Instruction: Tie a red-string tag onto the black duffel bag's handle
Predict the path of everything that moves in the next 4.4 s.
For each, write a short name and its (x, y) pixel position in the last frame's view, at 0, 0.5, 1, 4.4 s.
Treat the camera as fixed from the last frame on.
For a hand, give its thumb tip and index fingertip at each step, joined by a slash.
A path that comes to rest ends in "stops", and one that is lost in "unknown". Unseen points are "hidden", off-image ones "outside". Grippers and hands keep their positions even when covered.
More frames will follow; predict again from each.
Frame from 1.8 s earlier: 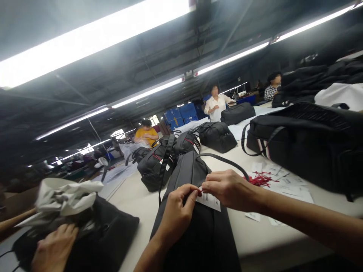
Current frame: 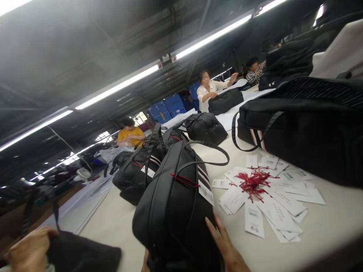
black duffel bag: (177, 206) (177, 196) (179, 204) (185, 169)
white tag with red string: (206, 193) (200, 179) (200, 203) (198, 156)
right hand: (212, 251)/(207, 221) (205, 239)/(206, 209) (197, 206)/(205, 186) (199, 144)/(200, 139)

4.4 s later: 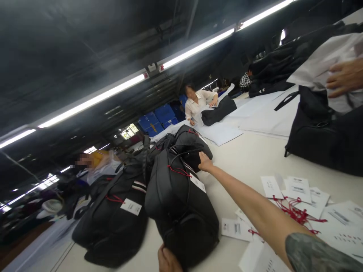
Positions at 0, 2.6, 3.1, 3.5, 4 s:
black duffel bag: (180, 202) (175, 216) stops
white tag with red string: (197, 183) (199, 194) stops
pile of white tags with red strings: (296, 219) (302, 197) (303, 203) (308, 226) (312, 226)
right hand: (196, 164)/(197, 156) (326, 229)/(335, 227) (322, 224)/(326, 218) (320, 255)/(323, 263) outside/(320, 268)

